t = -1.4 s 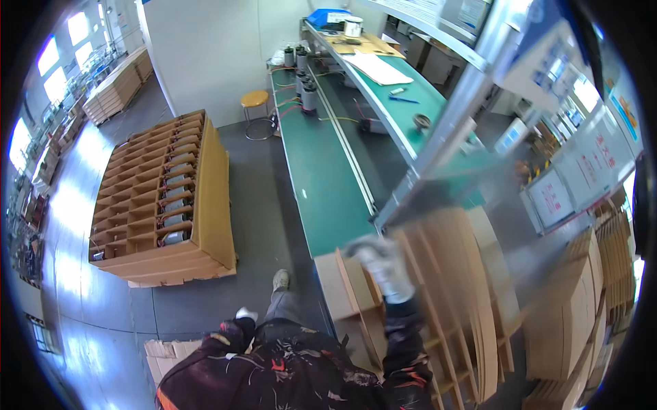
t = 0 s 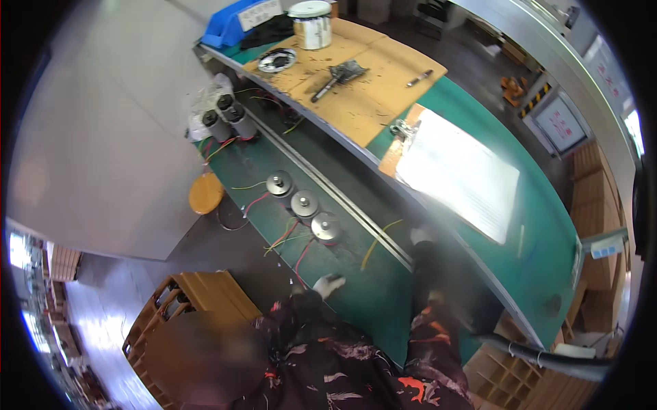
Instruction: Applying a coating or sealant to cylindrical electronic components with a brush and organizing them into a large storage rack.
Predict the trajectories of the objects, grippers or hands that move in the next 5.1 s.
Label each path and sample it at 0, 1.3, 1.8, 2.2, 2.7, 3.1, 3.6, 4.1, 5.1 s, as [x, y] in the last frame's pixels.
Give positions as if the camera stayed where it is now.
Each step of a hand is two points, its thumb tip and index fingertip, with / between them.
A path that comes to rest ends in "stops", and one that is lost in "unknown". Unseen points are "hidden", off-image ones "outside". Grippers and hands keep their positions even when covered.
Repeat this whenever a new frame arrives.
black-handled brush: [326, 88] [326, 88] [326, 88] [326, 88] [326, 88] [326, 88] [334, 74] [289, 48] [261, 145]
cylindrical motor with wires: hidden [180, 237] [192, 144] [223, 114] [250, 147] stops
left hand: [344, 278]/[342, 278] [259, 280]/[271, 247] [229, 176]/[240, 170] [261, 160]/[268, 149] [269, 186]/[275, 168] [245, 174]/[246, 171] [227, 205]/[226, 207] [227, 208]/[227, 208] [228, 211]/[227, 212]
right hand: [410, 234]/[417, 229] [251, 253]/[258, 244] [218, 179]/[237, 160] [245, 153]/[268, 140] [241, 120]/[259, 123] [331, 99]/[349, 103] [351, 60]/[361, 63] [290, 42]/[301, 46] [264, 141]/[269, 143]

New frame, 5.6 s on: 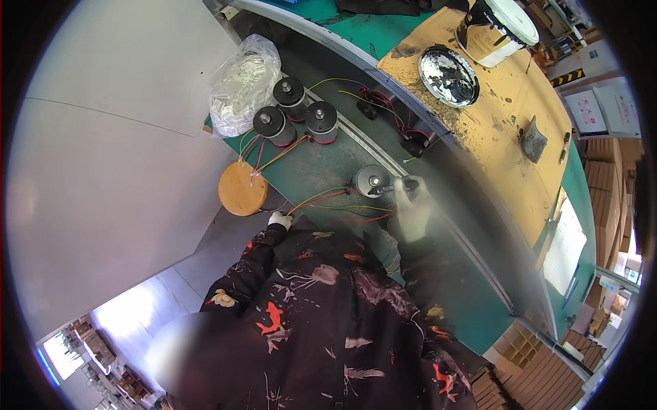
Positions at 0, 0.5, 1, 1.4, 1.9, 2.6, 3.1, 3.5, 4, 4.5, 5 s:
black-handled brush: [395, 188] [515, 114] [508, 108] [406, 187] [406, 187] [405, 188] [409, 187] [538, 182] [536, 181] [532, 185] [545, 186]
cylindrical motor with wires: [372, 181] [372, 181] [372, 181] [372, 181] [372, 181] [372, 181] [372, 181] [372, 181] [349, 170] [302, 149] hidden
left hand: [292, 217]/[288, 216] [294, 215]/[290, 214] [293, 214]/[288, 213] [292, 215]/[288, 215] [292, 216]/[288, 216] [292, 216]/[287, 214] [290, 214]/[287, 213] [339, 207]/[333, 177] [355, 179]/[333, 153] [310, 163]/[285, 150] [456, 203]/[457, 191]
right hand: [398, 180]/[402, 184] [538, 116]/[535, 119] [520, 105]/[522, 107] [415, 178]/[420, 182] [415, 177]/[419, 182] [411, 179]/[416, 182] [417, 181]/[423, 182] [559, 189]/[548, 182] [555, 186]/[545, 179] [552, 181]/[541, 174] [557, 183]/[548, 178]

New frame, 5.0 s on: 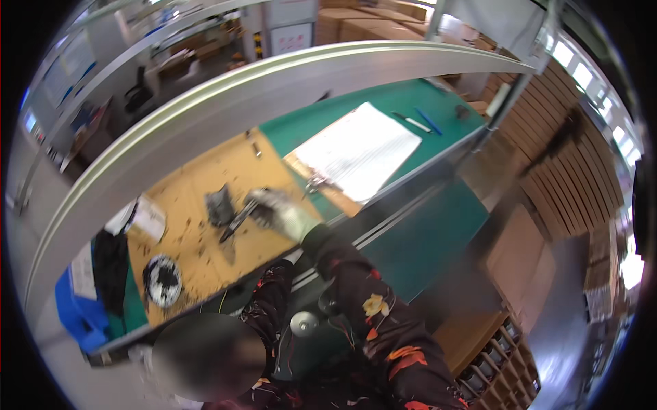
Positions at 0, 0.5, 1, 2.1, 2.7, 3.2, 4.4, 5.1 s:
black-handled brush: [239, 219] [218, 228] [236, 204] [242, 202] [236, 202] [204, 234] [243, 321] [216, 316]
cylindrical motor with wires: hidden hidden [280, 307] [271, 316] [256, 343] stops
left hand: [299, 254]/[290, 248] [306, 252]/[301, 249] [268, 321]/[267, 318] [287, 314]/[271, 298] [278, 334]/[248, 326] [284, 359]/[281, 359] [283, 385]/[282, 386] [284, 384]/[283, 385]
right hand: [243, 196]/[240, 205] [244, 192]/[240, 200] [254, 182]/[251, 194] [260, 181]/[250, 191] [258, 184]/[247, 188] [207, 210]/[210, 211] [234, 317]/[240, 312] [207, 307]/[210, 299]

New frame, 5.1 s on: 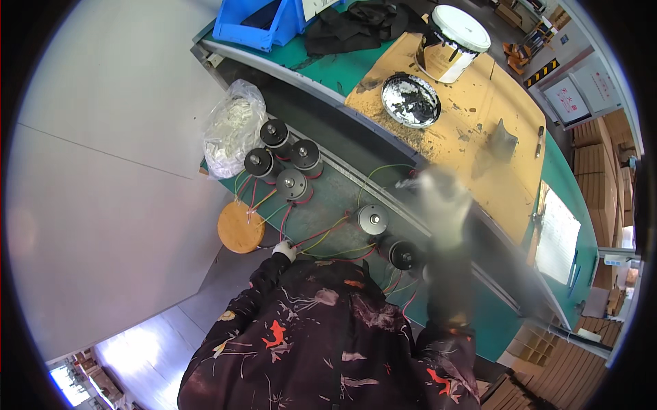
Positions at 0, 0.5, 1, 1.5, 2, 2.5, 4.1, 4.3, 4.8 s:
black-handled brush: [416, 182] [448, 105] [405, 220] [403, 222] [403, 223] [505, 175] [514, 185] [521, 183] [526, 184]
cylindrical motor with wires: [372, 220] [372, 220] [372, 220] [372, 220] [372, 220] [365, 218] [337, 182] stops
cylindrical motor with wires: [428, 189] [428, 189] [428, 189] [428, 189] [428, 189] [428, 189] hidden [466, 230] [420, 223]
left hand: [295, 248]/[292, 247] [296, 247]/[292, 246] [294, 247]/[290, 247] [294, 247]/[290, 248] [294, 248]/[290, 248] [363, 238]/[359, 203] [447, 232]/[450, 222] [437, 227]/[439, 218] [368, 225]/[373, 219]
right hand: [425, 171]/[431, 171] [452, 96]/[458, 100] [411, 212]/[414, 214] [410, 214]/[412, 218] [409, 217]/[413, 218] [533, 183]/[522, 179] [541, 191]/[531, 187] [539, 186]/[530, 182] [543, 190]/[534, 185]

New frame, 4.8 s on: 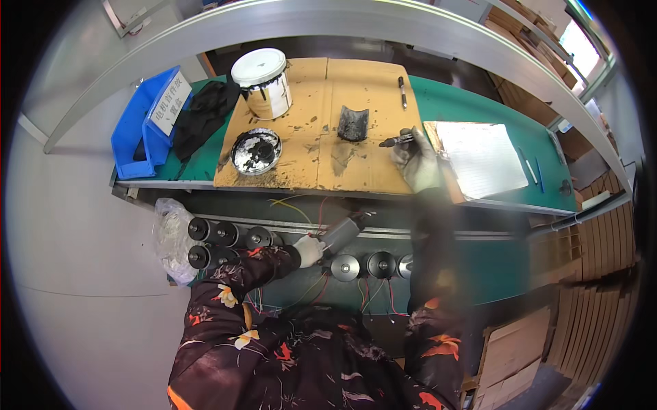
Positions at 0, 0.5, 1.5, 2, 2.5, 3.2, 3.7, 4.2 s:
black-handled brush: [399, 139] [404, 141] [406, 138] [332, 135] [297, 129] [336, 223] stops
cylindrical motor with wires: [341, 234] [324, 235] [311, 247] stops
left hand: [314, 259]/[315, 252] [336, 235]/[334, 218] [320, 261]/[312, 232] [319, 275]/[312, 271] [282, 296]/[280, 296] [281, 299]/[278, 298] stops
right hand: [420, 131]/[408, 134] [421, 132]/[408, 134] [418, 130]/[405, 131] [341, 118]/[341, 120] [271, 127]/[283, 124] [323, 217]/[331, 217] stops

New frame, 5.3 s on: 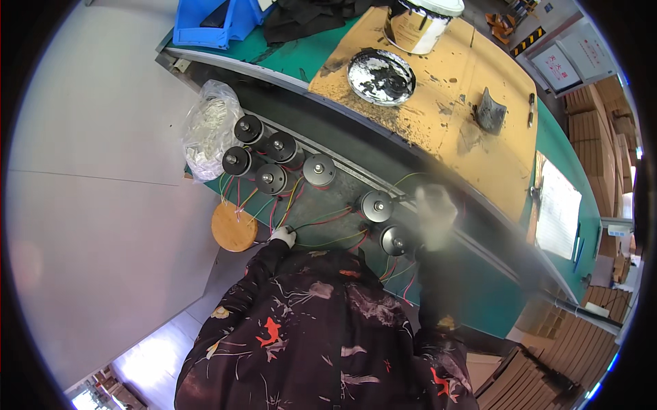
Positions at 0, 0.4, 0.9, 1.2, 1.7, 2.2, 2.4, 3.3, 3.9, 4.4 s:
black-handled brush: [411, 198] [408, 200] [436, 220] [443, 240] [420, 217] [476, 144] stops
cylindrical motor with wires: [376, 206] [376, 206] [376, 206] [375, 207] [309, 200] [310, 204] stops
cylindrical motor with wires: hidden hidden hidden hidden hidden hidden hidden [495, 229] [461, 254] [456, 271]
left hand: [293, 233]/[292, 232] [292, 233]/[291, 232] [337, 229]/[328, 204] [381, 221]/[371, 188] [324, 210]/[297, 187] [327, 231]/[320, 211] [370, 267]/[369, 256] [448, 257]/[446, 260] [475, 270]/[465, 250] [466, 288]/[466, 263]
right hand: [421, 186]/[426, 190] [416, 191]/[420, 196] [448, 215]/[448, 216] [465, 238]/[454, 241] [450, 222]/[445, 213] [446, 173]/[472, 161] [417, 246]/[429, 239] [497, 255]/[489, 264] [471, 325]/[465, 333] [464, 311]/[461, 316]

